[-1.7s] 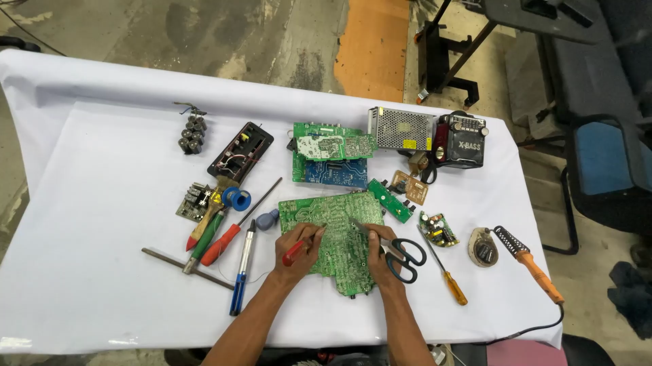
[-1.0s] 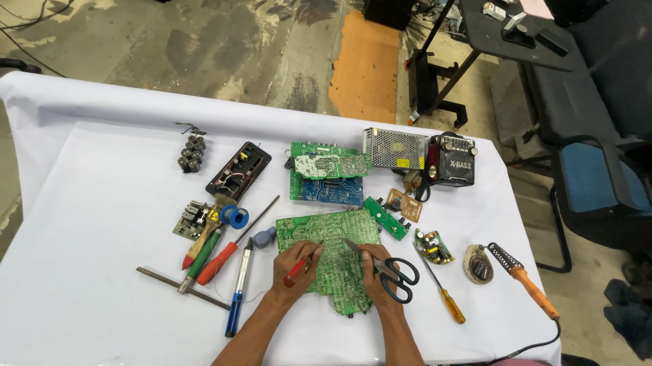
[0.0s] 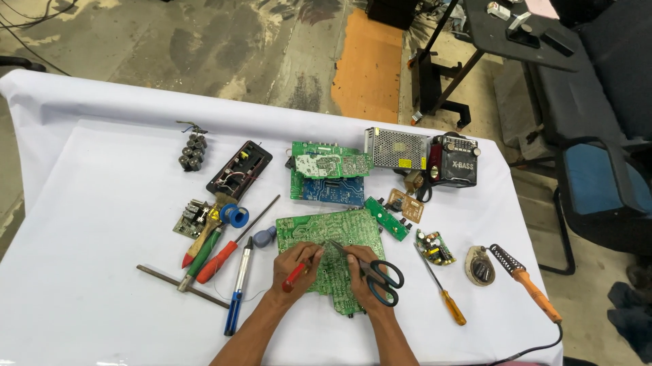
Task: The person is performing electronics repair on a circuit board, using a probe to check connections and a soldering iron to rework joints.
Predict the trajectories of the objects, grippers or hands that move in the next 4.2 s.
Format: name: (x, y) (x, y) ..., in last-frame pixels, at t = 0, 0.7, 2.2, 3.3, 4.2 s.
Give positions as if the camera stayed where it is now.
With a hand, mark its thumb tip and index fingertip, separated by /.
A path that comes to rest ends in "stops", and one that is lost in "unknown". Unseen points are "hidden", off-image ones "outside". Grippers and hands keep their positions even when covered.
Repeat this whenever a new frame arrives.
red-handled screwdriver: (300, 269) (298, 265) (296, 265) (288, 245) (293, 254)
black-handled scissors: (369, 270) (369, 274) (378, 267) (376, 257) (389, 259)
left hand: (322, 250)/(319, 252) (321, 250)/(318, 254) (318, 246)/(315, 254) (313, 235)/(314, 237) (319, 239)/(318, 242)
right hand: (350, 256)/(343, 249) (350, 258)/(344, 251) (365, 249)/(358, 243) (356, 242)/(350, 237) (374, 243)/(365, 237)

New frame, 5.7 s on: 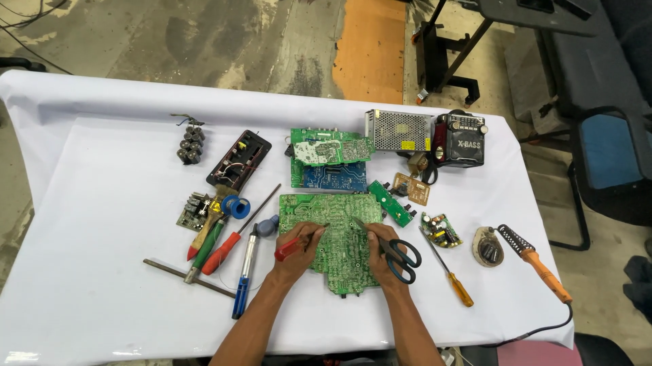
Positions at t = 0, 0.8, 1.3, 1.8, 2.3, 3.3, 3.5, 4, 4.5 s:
black-handled scissors: (388, 248) (381, 252) (386, 249) (378, 239) (375, 246) (375, 244) stops
right hand: (373, 231)/(366, 225) (362, 239)/(353, 234) (370, 234)/(361, 230) (365, 223)/(357, 217) (359, 229)/(353, 222) stops

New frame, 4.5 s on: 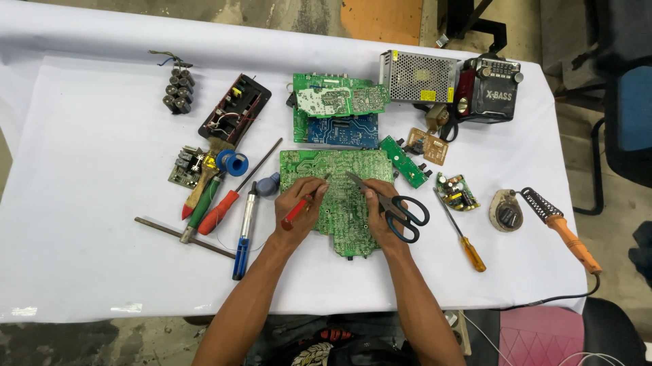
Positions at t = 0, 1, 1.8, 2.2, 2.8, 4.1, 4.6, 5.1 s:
black-handled scissors: (389, 205) (389, 202) (385, 209) (386, 209) (388, 210) (399, 213) stops
left hand: (326, 185)/(325, 184) (329, 180)/(328, 179) (329, 188)/(329, 186) (329, 187)/(328, 186) (327, 185)/(328, 184) (333, 195)/(333, 197) stops
right hand: (371, 187)/(364, 180) (370, 184)/(362, 178) (365, 190)/(357, 184) (366, 190)/(358, 184) (370, 189)/(362, 182) (386, 192)/(373, 189) (386, 191)/(373, 191) (392, 190)/(378, 186)

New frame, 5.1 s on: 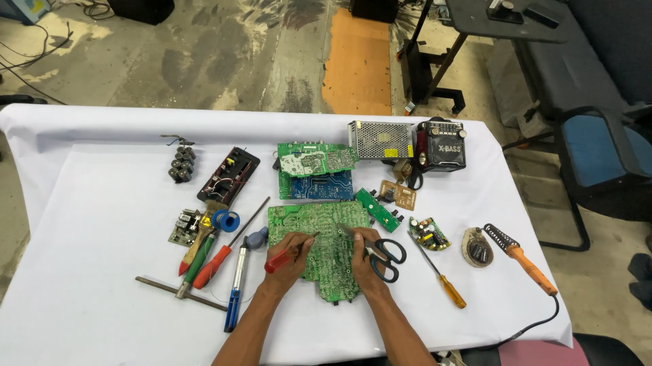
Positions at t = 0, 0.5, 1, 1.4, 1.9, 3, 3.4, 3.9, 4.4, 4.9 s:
black-handled scissors: (374, 251) (374, 248) (371, 251) (366, 252) (361, 254) (355, 258) (354, 260) (353, 260) (361, 257) (367, 253)
left hand: (312, 238)/(313, 241) (311, 238)/(312, 241) (310, 238)/(312, 241) (309, 237)/(310, 240) (308, 237)/(309, 240) (308, 240)/(305, 251) (307, 238)/(302, 252) (308, 237)/(302, 250) (307, 239)/(304, 250) (307, 239)/(307, 246)
right hand: (363, 231)/(352, 228) (363, 231)/(351, 230) (357, 234)/(346, 234) (347, 238)/(338, 239) (344, 240)/(336, 238) (336, 245)/(327, 244) (334, 246)/(325, 243) (332, 248)/(323, 246) (342, 243)/(334, 240) (351, 237)/(339, 235)

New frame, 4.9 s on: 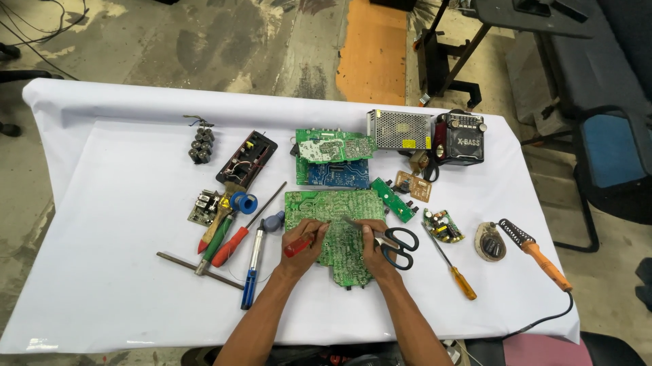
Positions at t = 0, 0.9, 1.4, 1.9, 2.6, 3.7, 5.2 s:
black-handled scissors: (384, 240) (392, 240) (392, 243) (397, 242) (405, 251) (375, 226) (366, 226)
left hand: (325, 224)/(324, 231) (332, 227)/(332, 230) (333, 228)/(332, 230) (334, 229)/(333, 231) (325, 224)/(326, 225) (314, 219)/(317, 219) (318, 221)/(321, 220)
right hand: (369, 224)/(357, 222) (379, 221)/(367, 219) (378, 224)/(369, 221) (383, 224)/(373, 222) (388, 229)/(376, 226) (359, 212)/(351, 207) (351, 213)/(342, 209)

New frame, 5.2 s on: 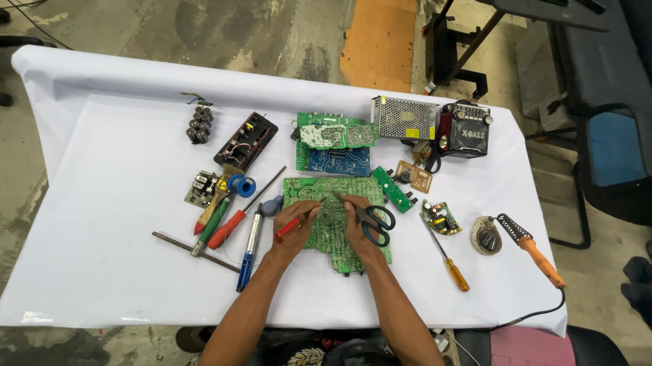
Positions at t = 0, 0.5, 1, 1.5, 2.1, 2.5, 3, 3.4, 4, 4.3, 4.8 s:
black-handled scissors: (366, 216) (363, 216) (367, 217) (371, 216) (385, 217) (391, 221) (395, 220) (384, 213) (392, 232) (403, 238) (395, 236)
left hand: (318, 208)/(320, 207) (317, 207)/(318, 205) (316, 207)/(319, 206) (318, 209)/(321, 207) (318, 208)/(320, 207) (315, 206)/(317, 206) (315, 207)/(318, 207) (326, 214)/(328, 214) (328, 221)/(329, 222) (323, 217)/(324, 219) (328, 220)/(328, 225)
right hand: (351, 201)/(342, 197) (350, 200)/(341, 195) (356, 201)/(346, 197) (362, 200)/(351, 196) (373, 199)/(363, 197) (380, 203)/(369, 200) (385, 203)/(374, 201) (370, 199)/(357, 200) (379, 221)/(366, 223) (391, 220)/(378, 218) (379, 224)/(367, 224)

